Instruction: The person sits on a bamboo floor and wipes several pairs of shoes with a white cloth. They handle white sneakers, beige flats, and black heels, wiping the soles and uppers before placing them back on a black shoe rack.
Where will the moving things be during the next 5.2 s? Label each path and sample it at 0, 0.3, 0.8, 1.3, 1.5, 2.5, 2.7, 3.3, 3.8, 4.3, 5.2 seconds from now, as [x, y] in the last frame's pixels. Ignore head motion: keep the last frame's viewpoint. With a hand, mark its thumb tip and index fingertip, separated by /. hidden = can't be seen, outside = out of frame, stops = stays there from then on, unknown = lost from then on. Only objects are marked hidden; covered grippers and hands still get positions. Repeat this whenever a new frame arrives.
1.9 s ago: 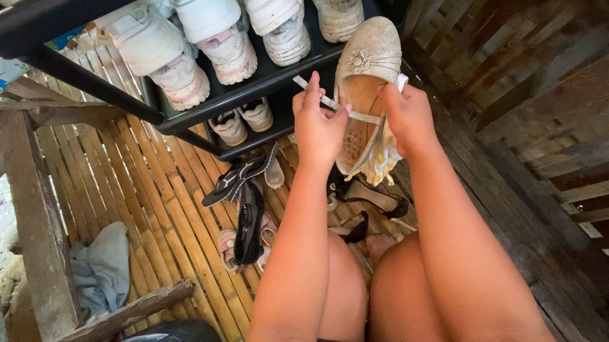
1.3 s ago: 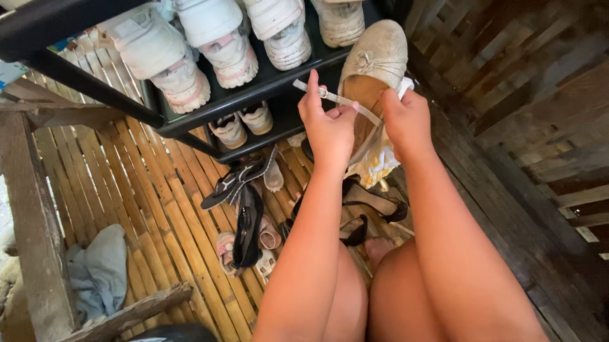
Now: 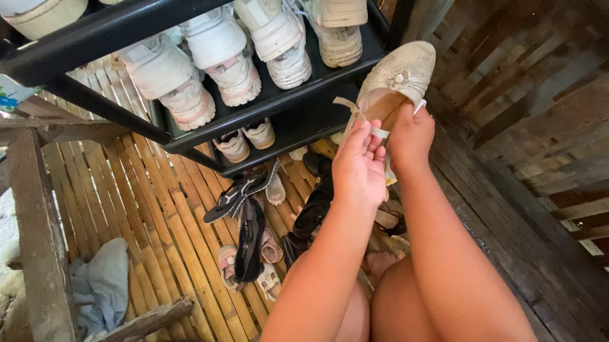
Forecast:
white cloth with yellow stains: [389, 171] [387, 168] [385, 172] [376, 177] [379, 182] [369, 160] [368, 150] [417, 142] [442, 151] [451, 144] [423, 139]
beige flat with strap: [390, 93] [395, 101] [390, 97] [381, 102] [383, 109] [314, 120] [298, 130] [288, 120] stops
beige flat with strap: hidden hidden hidden hidden hidden hidden hidden [368, 129] [368, 129] [366, 133] [351, 174]
left hand: [364, 126]/[363, 118] [362, 121]/[368, 113] [352, 116]/[357, 111] [355, 123]/[359, 123] [373, 152]/[370, 138] [322, 144]/[320, 138] [305, 148]/[305, 141] [311, 133]/[291, 111] [362, 160]/[366, 145] [370, 171]/[375, 157] [353, 172]/[343, 177]
right hand: [407, 104]/[393, 106] [409, 104]/[394, 106] [403, 105]/[391, 102] [398, 110]/[391, 111] [404, 112]/[396, 122] [372, 122]/[376, 134] [381, 120]/[384, 127] [430, 122]/[430, 128] [456, 133]/[464, 138] [469, 139]/[470, 146] [432, 129]/[440, 133]

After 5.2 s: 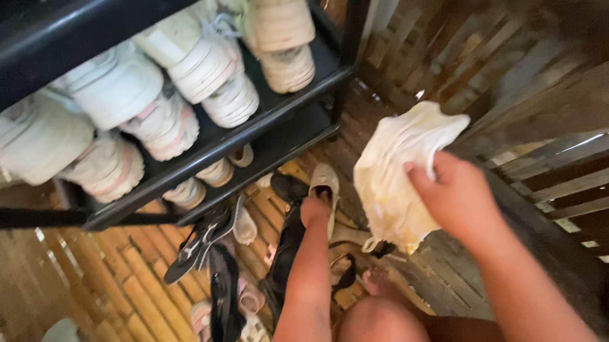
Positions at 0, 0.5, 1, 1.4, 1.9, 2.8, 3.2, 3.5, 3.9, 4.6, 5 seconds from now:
white cloth with yellow stains: [398, 176] [404, 171] [414, 180] [420, 176] [399, 162] [340, 173] [311, 143] [346, 101] [402, 96] [420, 99] [381, 117]
beige flat with strap: [324, 195] [329, 194] [345, 212] [369, 217] [311, 136] [278, 172] [288, 186] [356, 162] [315, 186] [342, 152] [325, 131]
left hand: [325, 190]/[316, 195] [325, 204]/[328, 203] [373, 204]/[355, 200] [361, 179]/[368, 185] [245, 133]/[273, 111] [227, 161]/[257, 143] [269, 155]/[282, 137] [331, 145]/[348, 127] [375, 179]/[362, 151] [353, 146]/[362, 129] [297, 131]/[319, 109]
right hand: [407, 165]/[415, 165] [414, 169]/[434, 184] [425, 170]/[440, 182] [437, 155]/[441, 154] [417, 148]/[414, 142] [359, 154]/[348, 143] [310, 159]/[309, 143] [396, 120]/[384, 118] [370, 123]/[374, 108] [411, 109]/[416, 104] [379, 113]/[384, 109]

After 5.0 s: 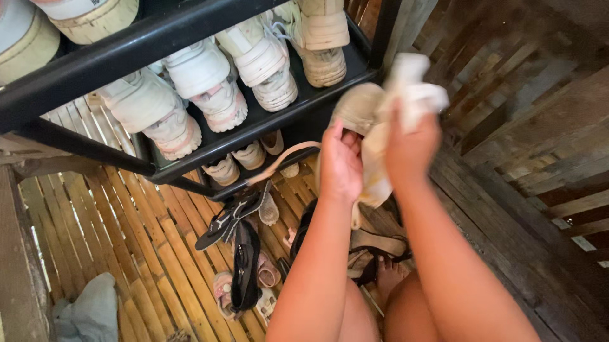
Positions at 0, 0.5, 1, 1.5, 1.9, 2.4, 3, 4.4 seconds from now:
white cloth with yellow stains: [400, 114] [380, 122] [375, 165] [375, 144] [356, 121] [341, 112] [436, 88] [366, 236]
beige flat with strap: [354, 119] [320, 132] [333, 136] [348, 166] [348, 168] [367, 177] [346, 145] [323, 127]
left hand: [332, 118]/[349, 105] [282, 135]/[297, 111] [287, 130]/[310, 115] [332, 129]/[346, 141] [324, 124]/[349, 147] [361, 142]/[361, 149] [334, 132]/[343, 130] [297, 133]/[308, 120]
right hand: [398, 110]/[402, 109] [364, 125]/[364, 134] [412, 114]/[396, 111] [373, 128]/[370, 132] [385, 126]/[382, 127] [361, 134]/[362, 130] [421, 103]/[422, 99] [343, 197]/[357, 172]

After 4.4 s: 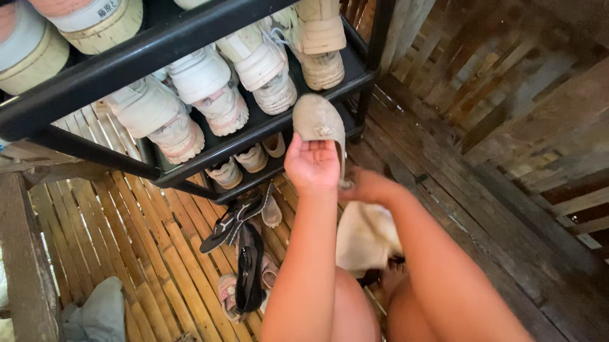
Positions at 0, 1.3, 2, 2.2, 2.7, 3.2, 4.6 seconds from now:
white cloth with yellow stains: [365, 236] [369, 199] [352, 194] [356, 196] [350, 197] stops
beige flat with strap: [321, 128] [333, 123] [321, 122] [321, 122] [316, 119] [316, 119] [311, 116]
left hand: [295, 135]/[306, 122] [343, 150]/[344, 139] [323, 132]/[325, 122] [313, 128]/[315, 119] [335, 131]/[331, 115] [320, 122]/[321, 122] [334, 125]/[326, 129]
right hand: [342, 198]/[355, 173] [363, 156]/[367, 154] [348, 152]/[351, 123] [347, 158]/[345, 132] [340, 158]/[339, 124] [342, 155]/[341, 127] [340, 159]/[335, 129]

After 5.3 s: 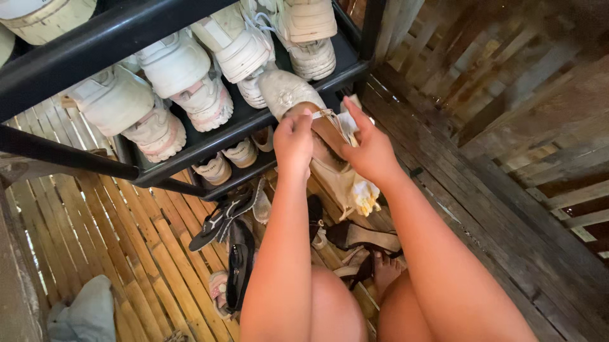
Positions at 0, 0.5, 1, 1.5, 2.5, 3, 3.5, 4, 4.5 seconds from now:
white cloth with yellow stains: [354, 185] [359, 167] [349, 154] [347, 181] [358, 212] [346, 204] [369, 187] [376, 186] [373, 182]
beige flat with strap: [306, 114] [302, 126] [288, 126] [294, 127] [341, 149] [323, 148] [296, 133] [289, 122] [286, 129]
left hand: [307, 111]/[310, 123] [309, 114]/[313, 123] [294, 113]/[299, 117] [311, 125]/[314, 128] [332, 175]/[325, 189] [313, 163]/[313, 171] [288, 150]/[291, 151] [290, 139]/[279, 135] [302, 216]/[294, 213]
right hand: [347, 150]/[349, 105] [349, 134]/[349, 111] [339, 139]/[318, 115] [347, 157]/[331, 128] [362, 174]/[359, 174] [347, 163]/[352, 159] [374, 164]/[379, 151] [384, 165]/[386, 150] [391, 161]/[394, 149]

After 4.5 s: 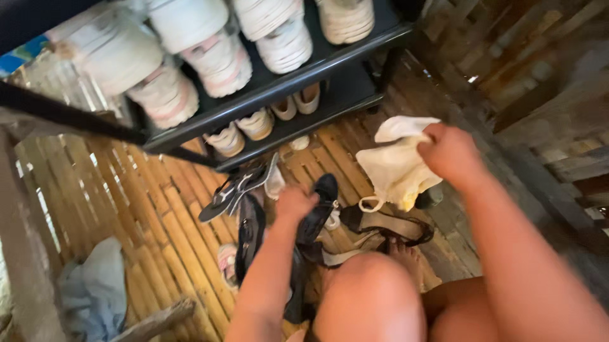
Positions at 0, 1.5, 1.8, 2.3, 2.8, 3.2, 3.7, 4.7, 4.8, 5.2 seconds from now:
white cloth with yellow stains: [398, 169] [403, 169] [396, 180] [468, 72] [412, 85] [491, 58] [490, 82] [479, 94] [493, 110] [484, 92]
black closed-toe shoe: [318, 209] [307, 227] [311, 210] [405, 107] [338, 174] [422, 122] [407, 134] [393, 148] [398, 148] [378, 145]
left hand: [315, 199]/[306, 194] [334, 228]/[325, 219] [330, 204]/[323, 209] [401, 110]/[393, 108] [354, 104]/[411, 95] [370, 103]/[438, 110] [397, 106]/[432, 116] [444, 165]/[450, 138] [451, 167]/[461, 138] [430, 154]/[428, 137]
right hand: [421, 147]/[425, 134] [439, 139]/[429, 140] [429, 139]/[421, 138] [422, 115]/[453, 88] [408, 112]/[443, 76] [508, 67]/[507, 78] [517, 71]/[508, 79] [481, 80]/[494, 79] [488, 75]/[507, 75] [475, 80]/[491, 76]

